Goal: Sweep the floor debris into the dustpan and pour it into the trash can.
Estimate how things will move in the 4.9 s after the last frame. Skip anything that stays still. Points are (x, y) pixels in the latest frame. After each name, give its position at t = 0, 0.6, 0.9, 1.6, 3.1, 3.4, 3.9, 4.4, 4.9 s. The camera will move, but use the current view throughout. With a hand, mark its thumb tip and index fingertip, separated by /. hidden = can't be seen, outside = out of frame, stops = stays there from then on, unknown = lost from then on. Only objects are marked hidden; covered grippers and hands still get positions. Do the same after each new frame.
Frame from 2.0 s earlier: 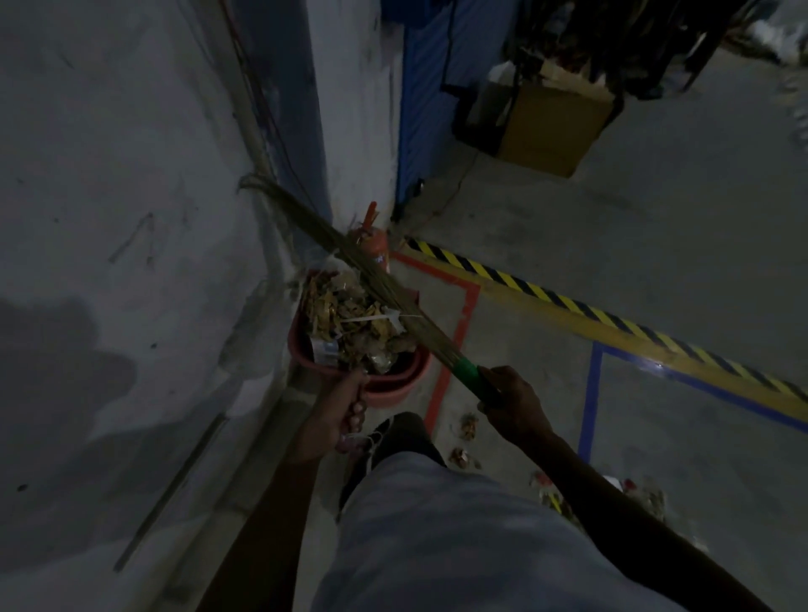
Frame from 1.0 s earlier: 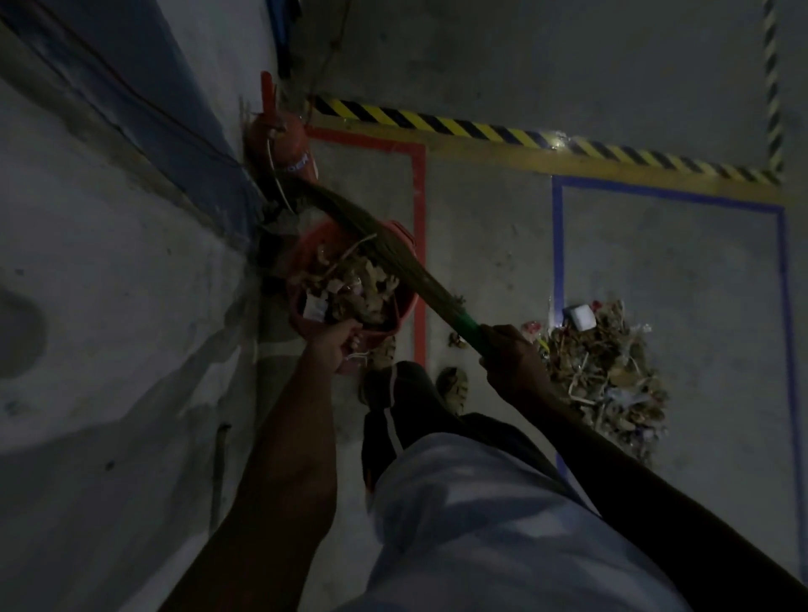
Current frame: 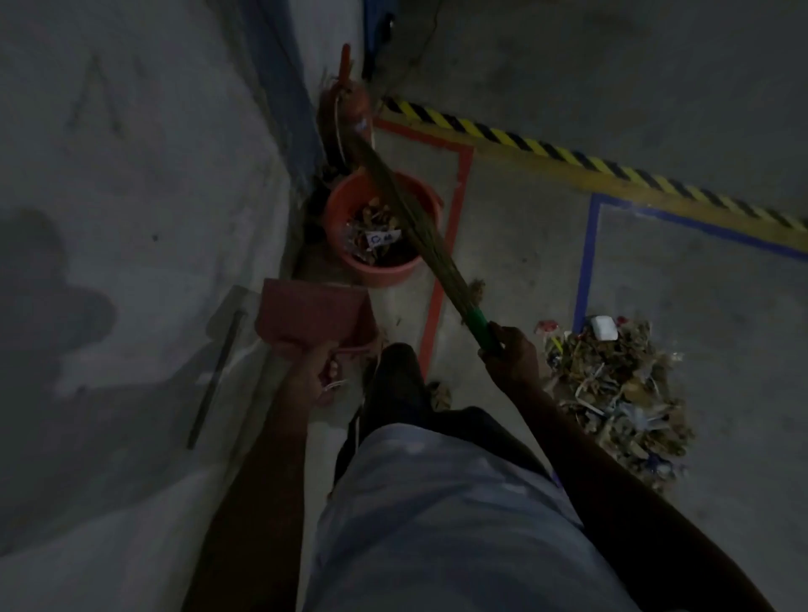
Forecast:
grass broom with green handle: (452, 280) (361, 372) (357, 369) (407, 377) (426, 412) (361, 428) (370, 453) (356, 493) (374, 487)
pink plastic dustpan: (316, 318) (265, 383) (280, 387) (301, 393) (310, 429) (276, 451) (246, 491) (261, 541) (271, 524)
left hand: (335, 345)/(330, 359) (295, 414)/(292, 433) (304, 421)/(300, 436) (326, 419)/(324, 431) (331, 462)/(329, 475) (302, 483)/(298, 497) (277, 519)/(274, 536) (294, 566)/(291, 586) (300, 554)/(298, 570)
right hand: (482, 355)/(494, 326) (387, 418)/(393, 397) (366, 387)/(370, 370) (413, 399)/(416, 390) (428, 437)/(438, 423) (372, 457)/(376, 438) (380, 485)/(390, 478) (372, 526)/(371, 509) (388, 519)/(391, 502)

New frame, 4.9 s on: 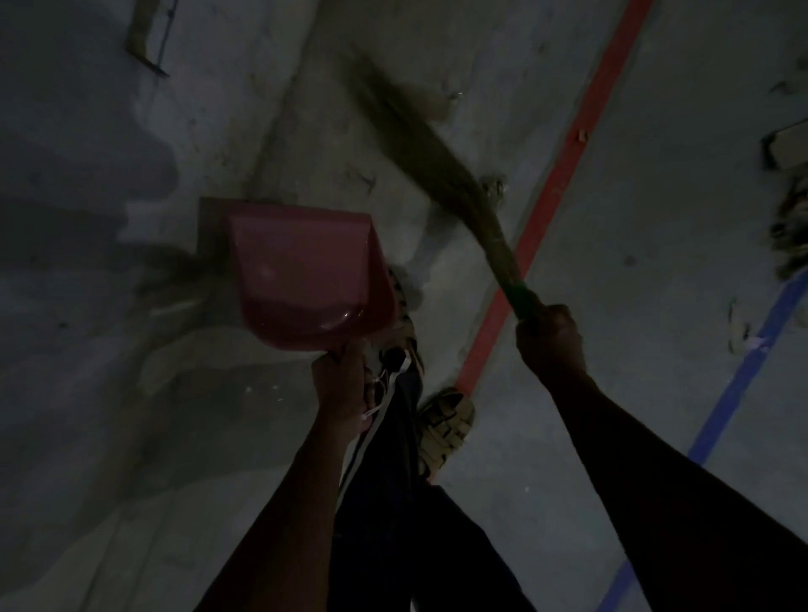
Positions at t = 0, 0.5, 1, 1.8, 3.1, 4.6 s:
grass broom with green handle: (505, 268) (637, 275) (554, 246) (638, 286) outside outside
pink plastic dustpan: (311, 278) (369, 196) (432, 102) (512, 194) outside outside
left hand: (363, 344)/(360, 367) (409, 281)/(402, 300) (446, 192)/(422, 234) (534, 277)/(535, 305) (806, 204)/outside outside
right hand: (527, 322)/(532, 298) (622, 335)/(652, 305) (580, 299)/(599, 296) (682, 343)/(684, 325) outside outside

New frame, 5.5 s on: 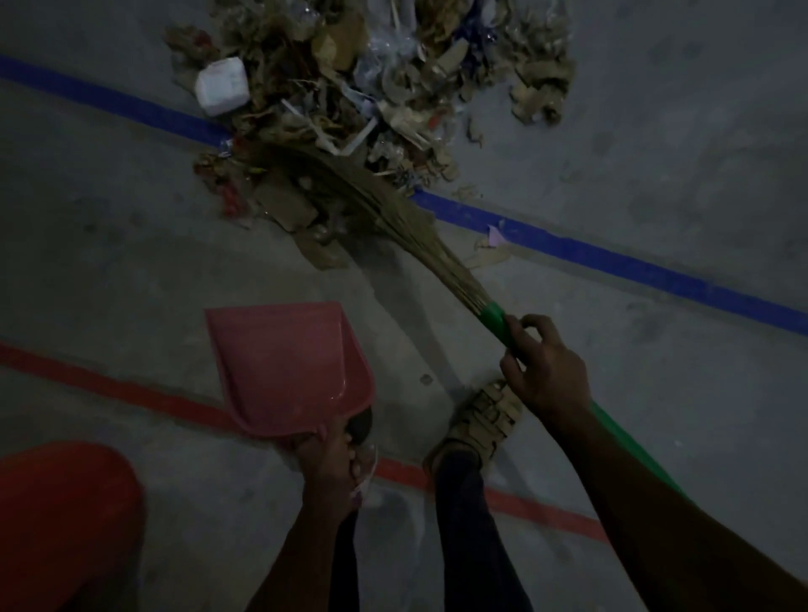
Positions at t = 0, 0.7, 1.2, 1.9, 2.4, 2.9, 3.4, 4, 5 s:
grass broom with green handle: (470, 293) (610, 330) (507, 330) (484, 364) (549, 344) (598, 308) (604, 348) (576, 301) (495, 202)
pink plastic dustpan: (288, 368) (371, 310) (386, 310) (349, 346) (364, 317) (395, 289) (396, 305) (398, 295) (317, 247)
left hand: (346, 413)/(346, 433) (402, 374)/(403, 399) (416, 371)/(412, 389) (386, 404)/(385, 428) (398, 382)/(399, 401) (423, 361)/(419, 372) (420, 376)/(410, 382) (420, 364)/(416, 383) (351, 314)/(350, 333)
right hand: (506, 353)/(508, 320) (615, 396)/(632, 369) (523, 394)/(531, 362) (513, 433)/(517, 401) (561, 422)/(569, 394) (591, 368)/(615, 337) (592, 405)/(616, 384) (574, 358)/(588, 333) (509, 261)/(517, 233)

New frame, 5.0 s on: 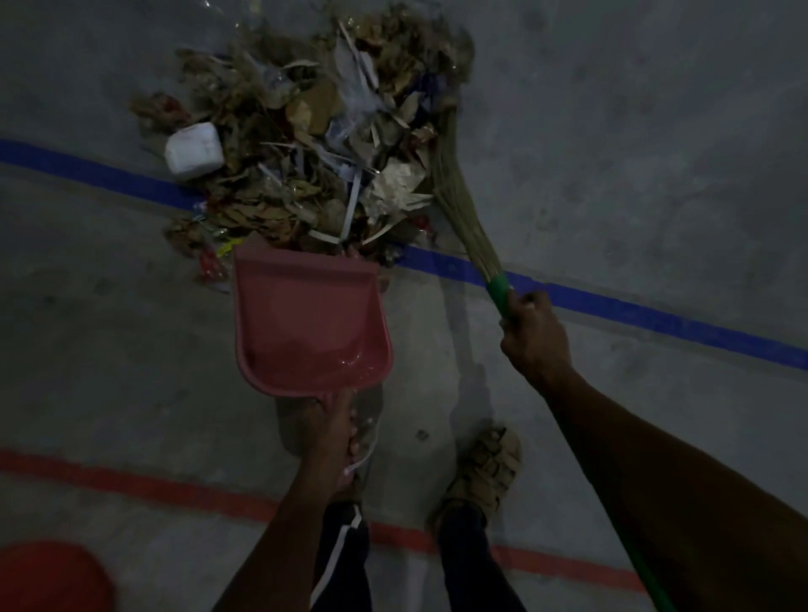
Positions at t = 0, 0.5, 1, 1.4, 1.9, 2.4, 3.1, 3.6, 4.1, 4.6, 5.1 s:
grass broom with green handle: (487, 265) (482, 308) (410, 288) (439, 255) (435, 285) (431, 242) (442, 278) (406, 285) (418, 313) (528, 410) hidden
pink plastic dustpan: (311, 323) (253, 365) (275, 395) (281, 363) (293, 325) (295, 317) (298, 309) (294, 297) (290, 290) (9, 372) hidden
left hand: (350, 391)/(350, 413) (288, 432)/(281, 454) (294, 449)/(283, 474) (299, 411)/(292, 435) (298, 371)/(290, 394) (296, 362)/(286, 385) (292, 342)/(281, 362) (303, 335)/(289, 349) (317, 329)/(293, 349) (158, 555)/outside unknown
right hand: (506, 323)/(510, 294) (489, 387)/(503, 345) (435, 346)/(446, 298) (457, 318)/(463, 275) (461, 346)/(458, 310) (451, 296)/(452, 264) (462, 338)/(460, 301) (435, 341)/(427, 301) (457, 378)/(444, 335) outside/(605, 500) unknown

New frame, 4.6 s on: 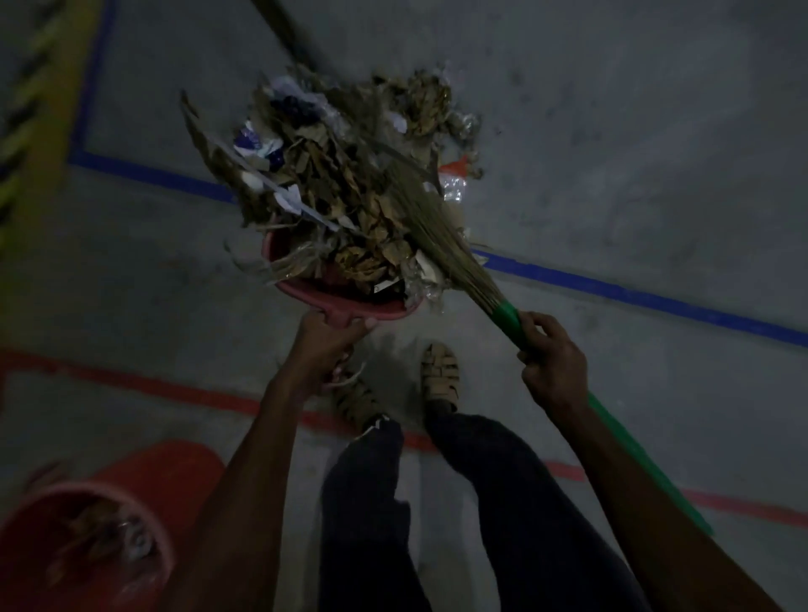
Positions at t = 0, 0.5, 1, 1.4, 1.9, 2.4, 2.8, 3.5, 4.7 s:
grass broom with green handle: (486, 293) (470, 342) (97, 578) outside outside outside outside (206, 427) (311, 344)
pink plastic dustpan: (343, 262) (40, 447) outside outside outside outside outside (108, 584) (211, 468)
left hand: (372, 320)/(351, 340) (194, 528)/outside outside outside outside outside outside (180, 546)/(205, 559) (267, 451)/(288, 462)
right hand: (528, 366)/(514, 322) (586, 451)/(545, 369) (359, 571)/(194, 560) outside outside outside outside (264, 432)/(245, 412) (346, 356)/(331, 339)

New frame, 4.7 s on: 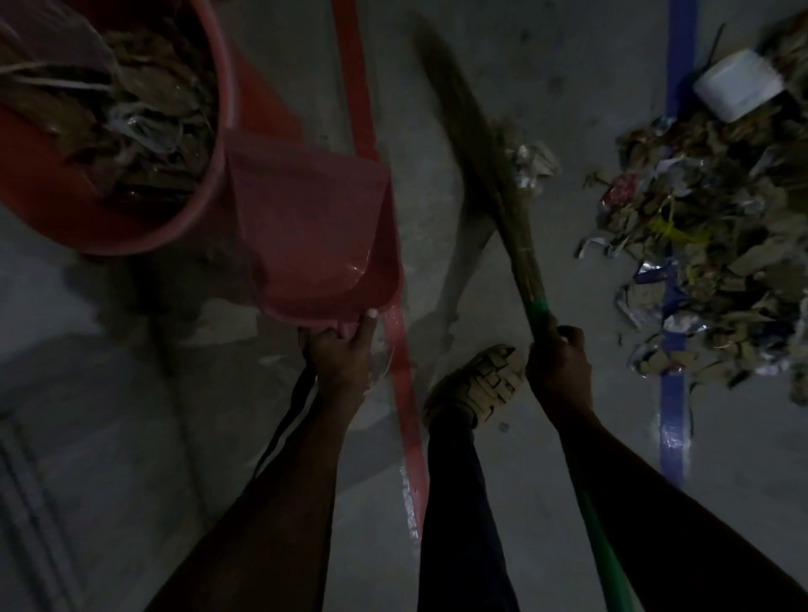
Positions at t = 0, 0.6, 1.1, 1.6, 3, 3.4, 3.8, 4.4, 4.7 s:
grass broom with green handle: (530, 288) (542, 301) (648, 343) (695, 399) (723, 330) (683, 321) (655, 328) (646, 320) (667, 340)
pink plastic dustpan: (316, 230) (415, 198) (513, 206) (604, 234) (650, 198) (660, 194) (645, 194) (663, 202) (686, 205)
left hand: (373, 304)/(365, 336) (438, 269)/(419, 309) (524, 279)/(506, 309) (583, 304)/(555, 323) (626, 208)/(576, 212) (631, 194)/(600, 191) (621, 193)/(589, 191) (637, 211)/(610, 205) (654, 222)/(619, 219)
right hand: (535, 350)/(550, 315) (545, 366)/(560, 335) (622, 404)/(651, 378) (658, 458)/(690, 438) (662, 359)/(699, 358) (632, 351)/(666, 347) (613, 359)/(639, 355) (601, 358)/(635, 348) (621, 389)/(651, 374)

